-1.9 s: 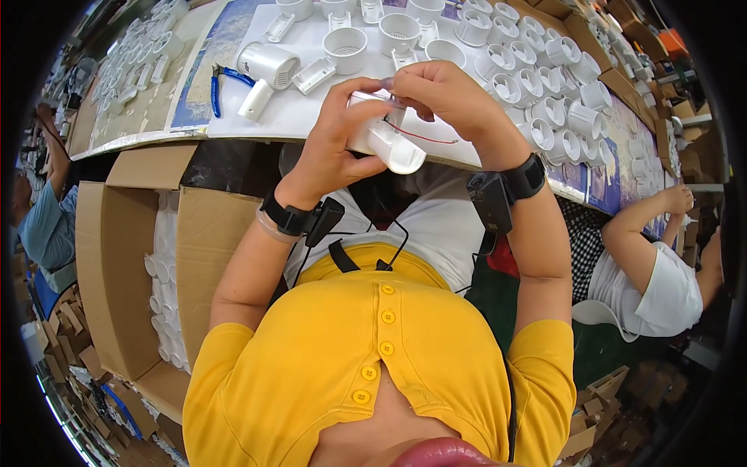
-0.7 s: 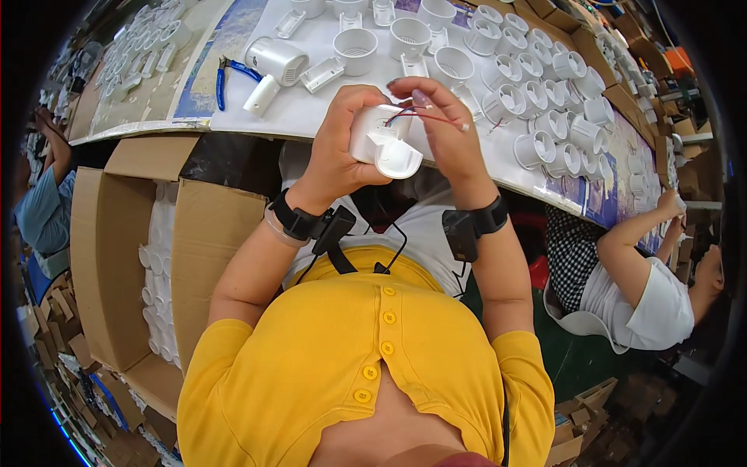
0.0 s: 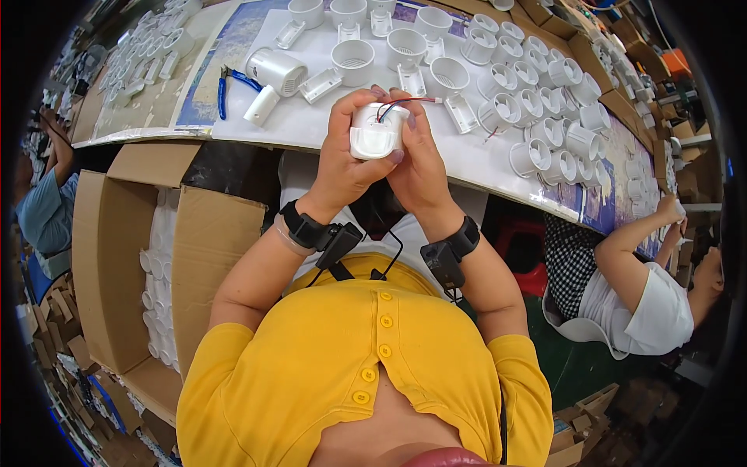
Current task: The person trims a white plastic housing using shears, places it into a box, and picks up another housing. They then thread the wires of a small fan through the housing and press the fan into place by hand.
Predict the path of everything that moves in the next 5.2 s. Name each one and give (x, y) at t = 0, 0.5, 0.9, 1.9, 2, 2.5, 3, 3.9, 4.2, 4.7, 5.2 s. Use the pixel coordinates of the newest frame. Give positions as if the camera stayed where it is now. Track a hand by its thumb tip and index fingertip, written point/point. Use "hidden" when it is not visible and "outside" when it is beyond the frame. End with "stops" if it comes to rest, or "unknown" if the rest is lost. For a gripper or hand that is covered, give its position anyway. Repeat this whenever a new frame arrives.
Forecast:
white fan housing with fan fitted: (377, 130) (377, 124) (384, 116) (346, 112) (347, 112) (408, 80) (354, 100) (314, 101) (328, 74) (190, 38) (191, 52)
left hand: (399, 155)/(376, 102) (405, 142)/(378, 87) (377, 118)/(368, 82) (324, 98)/(330, 83) (329, 97)/(335, 83) (335, 108)/(315, 75) (346, 94)/(338, 58) (345, 113)/(292, 47) (307, 123)/(275, 58) (176, 61)/(177, 57) (193, 73)/(170, 69)
right hand: (404, 121)/(388, 102) (411, 109)/(398, 91) (412, 99)/(397, 77) (347, 137)/(358, 77) (348, 135)/(361, 78) (410, 85)/(424, 48) (364, 99)/(366, 62) (336, 87)/(314, 54) (327, 62)/(317, 28) (248, 15)/outside (266, 80)/(279, 46)

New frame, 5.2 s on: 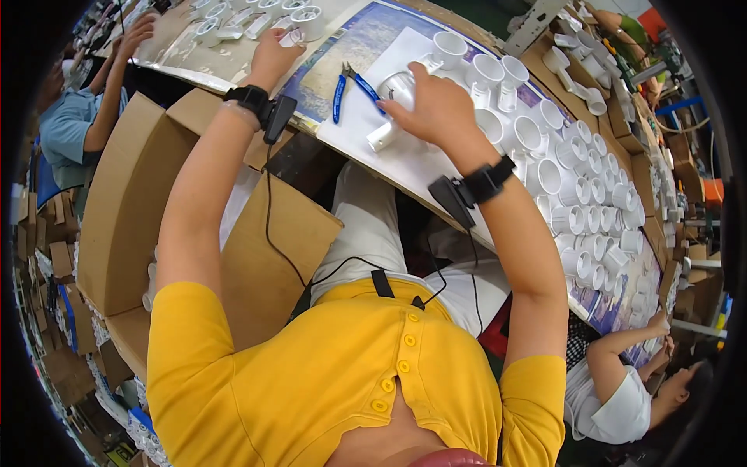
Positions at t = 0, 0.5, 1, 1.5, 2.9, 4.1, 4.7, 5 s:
white fan housing with handle: (399, 100) (451, 113) (482, 212) (468, 195) (462, 206) hidden (461, 204) (459, 203)
small white fan insert with wires: (396, 85) (457, 77) (516, 190) (525, 211) (519, 234) (512, 234) (511, 224) (502, 186)
left hand: (301, 48)/(276, 31) (389, 69)/(403, 65) (483, 172)/(499, 183) (475, 231)/(478, 167) (467, 252)/(473, 173) unknown
right hand: (392, 103)/(413, 73) (469, 84)/(465, 60) (527, 178)/(514, 150) (491, 227)/(541, 210) (471, 252)/(536, 251) (469, 249)/(530, 251) (472, 242)/(529, 240) (492, 214)/(517, 166)

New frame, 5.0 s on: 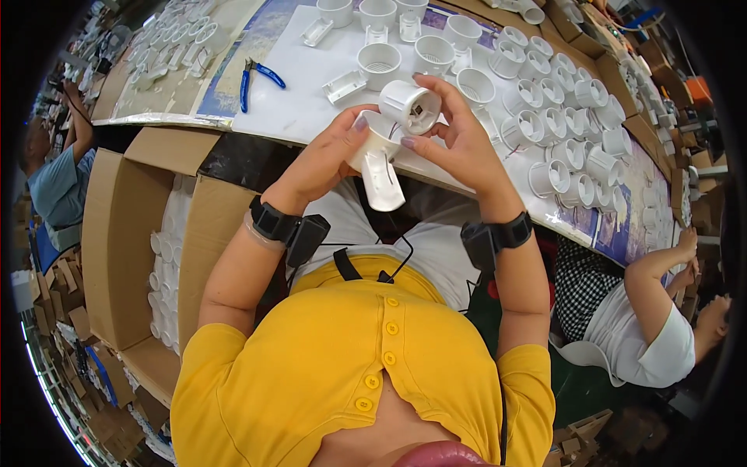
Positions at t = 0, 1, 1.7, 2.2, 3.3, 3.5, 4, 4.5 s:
white fan housing with handle: (376, 142) (377, 129) (374, 124) (374, 129) (366, 105) (365, 107) stops
small white fan insert with wires: (410, 106) (412, 150) (412, 150) (412, 150) (412, 150) (411, 141) (413, 146) (405, 146)
left hand: (361, 117)/(379, 111) (373, 92)/(389, 112) (368, 91)/(383, 102) (366, 104)/(379, 101) (333, 86)/(357, 92) (335, 84)/(359, 92) (335, 83)/(362, 93) (338, 82)/(367, 100)
right hand: (409, 140)/(422, 81) (414, 135)/(416, 124) (400, 135)/(401, 128) (394, 133)/(405, 121) (423, 107)/(424, 100) (415, 107)/(414, 101) (401, 107)/(401, 102) (394, 114)/(393, 107)

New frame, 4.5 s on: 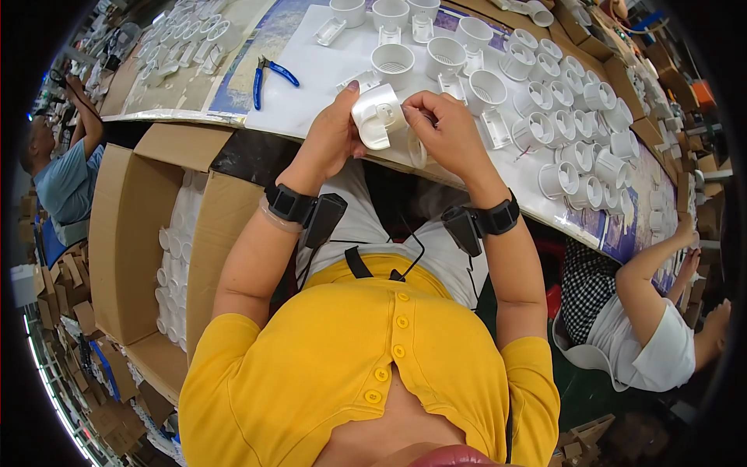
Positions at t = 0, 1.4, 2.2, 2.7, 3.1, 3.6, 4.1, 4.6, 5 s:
white fan housing with handle: (377, 112) (378, 93) (442, 103) outside hidden hidden hidden hidden hidden
small white fan insert with wires: (418, 147) (430, 117) (430, 123) (430, 126) (426, 135) (413, 107) (534, 139) (516, 157) (517, 159)
white fan housing with handle: (486, 91) (486, 91) (486, 91) (486, 91) (486, 91) (486, 91) (486, 91) (495, 100) (476, 141)
left hand: (352, 83)/(380, 100) (391, 124)/(345, 55) (433, 151)/(363, 67) (440, 151)/(427, 94) (437, 154)/(428, 99) (425, 131)/(408, 80) (450, 148)/(442, 122) (474, 145)/(458, 118) (443, 175)/(436, 139)
right hand: (407, 115)/(406, 108) (439, 97)/(431, 82) (403, 131)/(415, 96) outside outside (464, 132)/(476, 78) (533, 142)/(528, 106) (530, 160)/(505, 127) (526, 162)/(506, 128)

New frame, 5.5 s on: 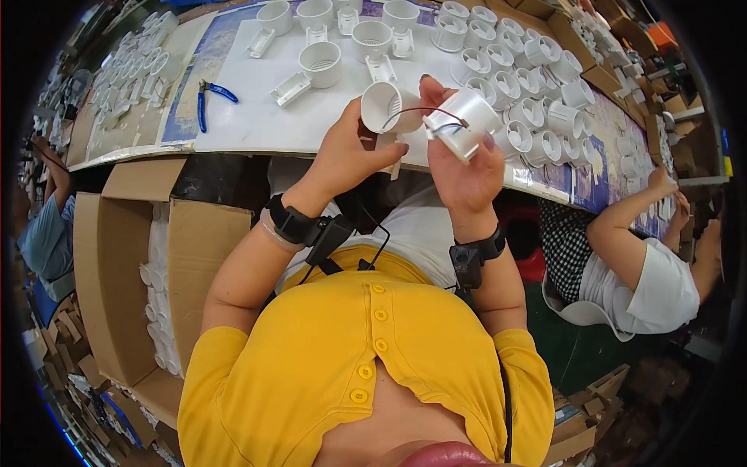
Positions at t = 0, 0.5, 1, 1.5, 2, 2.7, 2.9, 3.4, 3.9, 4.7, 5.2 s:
small white fan insert with wires: (463, 124) (440, 105) (414, 107) (413, 112) (388, 116) (365, 127) stops
white fan housing with handle: (389, 109) (355, 99) (323, 86) (321, 83) (325, 83) (342, 84) (342, 85) (341, 83) (347, 84) stops
left hand: (405, 151)/(383, 101) (371, 129)/(338, 76) (347, 121)/(310, 69) (338, 119)/(304, 67) (326, 126)/(307, 66) (341, 110)/(328, 79) (341, 111)/(328, 79) (336, 108)/(326, 73) (339, 109)/(327, 71) (335, 111)/(330, 74) (341, 110)/(338, 70)
right hand: (484, 130)/(442, 86) (470, 116)/(425, 75) (417, 111)/(409, 77) (414, 113)/(409, 86) (389, 108)/(380, 101) (378, 121)/(367, 93) (369, 118)/(359, 101) (364, 115)/(363, 104) (366, 104)/(364, 96) (352, 109)/(348, 100) (361, 111)/(349, 102)

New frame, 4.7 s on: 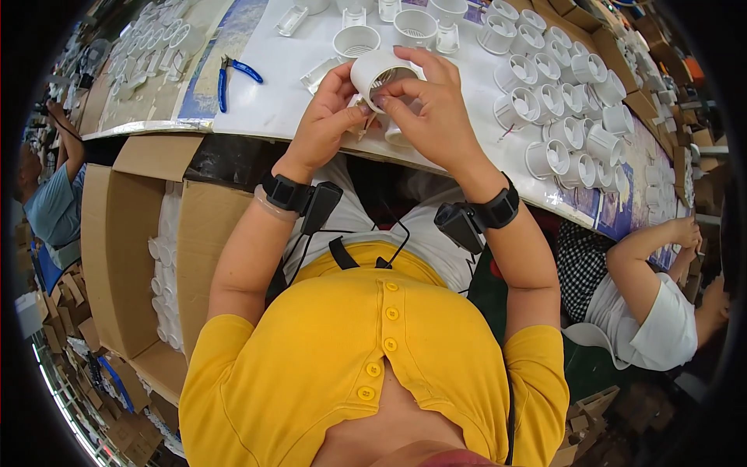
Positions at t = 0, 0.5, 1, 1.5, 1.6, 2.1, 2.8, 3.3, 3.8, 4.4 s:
small white fan insert with wires: (398, 132) (399, 132) (398, 132) (396, 131) (397, 131) (431, 122) (443, 99) (431, 94) stops
white fan housing with handle: (382, 81) (390, 78) (389, 79) (389, 79) (389, 77) (391, 81) (412, 116) (403, 118) (415, 114) (422, 117)
left hand: (368, 105)/(365, 63) (374, 104)/(374, 59) (373, 99)/(377, 57) (373, 101)/(376, 58) (374, 100)/(374, 57) (381, 105)/(375, 57) (414, 118)/(413, 97) (404, 114)/(394, 96) (418, 117)/(410, 113) (412, 119)/(416, 111)
right hand: (386, 103)/(383, 94) (396, 108)/(385, 97) (397, 111)/(389, 99) (396, 109)/(390, 100) (396, 112)/(392, 95) (432, 139)/(445, 103) (457, 75)/(445, 63) (440, 108)/(420, 63) (440, 107)/(416, 66) (446, 106)/(411, 71)

